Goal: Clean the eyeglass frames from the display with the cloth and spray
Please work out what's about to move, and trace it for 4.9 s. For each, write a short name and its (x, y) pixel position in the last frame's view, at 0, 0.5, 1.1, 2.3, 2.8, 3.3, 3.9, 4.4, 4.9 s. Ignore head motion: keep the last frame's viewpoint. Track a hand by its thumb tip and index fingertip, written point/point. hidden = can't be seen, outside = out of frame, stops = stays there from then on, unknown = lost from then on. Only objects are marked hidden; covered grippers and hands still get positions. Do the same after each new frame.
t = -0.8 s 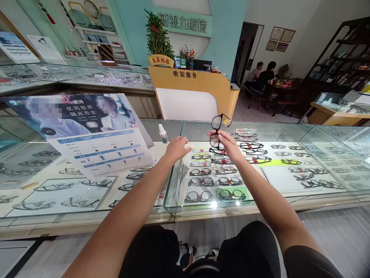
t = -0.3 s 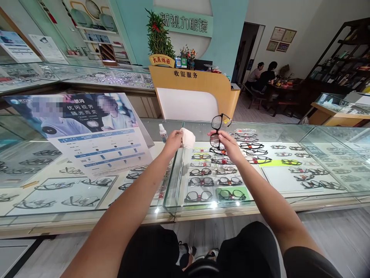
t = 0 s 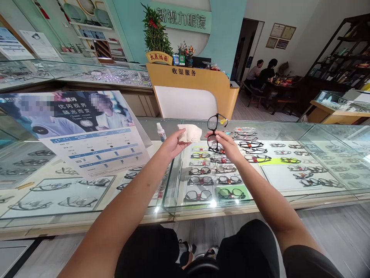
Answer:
black-framed eyeglasses: (214, 133) (209, 136) (207, 138) (205, 142) (205, 142) (204, 144) (204, 145) (206, 144) (203, 142)
cream cleaning cloth: (190, 133) (191, 131) (190, 134) (193, 135) (193, 133) (195, 135) (198, 137) (200, 134) (195, 134)
left hand: (186, 129)/(187, 129) (193, 135)/(191, 125) (191, 134)/(192, 130) (194, 130)/(192, 130) (199, 134)/(195, 133) unknown
right hand: (215, 135)/(207, 136) (210, 140)/(202, 142) (209, 141)/(202, 145) (206, 144)/(199, 148) (206, 144)/(199, 150) (205, 147)/(198, 154) (202, 148)/(200, 157) (206, 143)/(202, 154) (201, 140)/(199, 151)

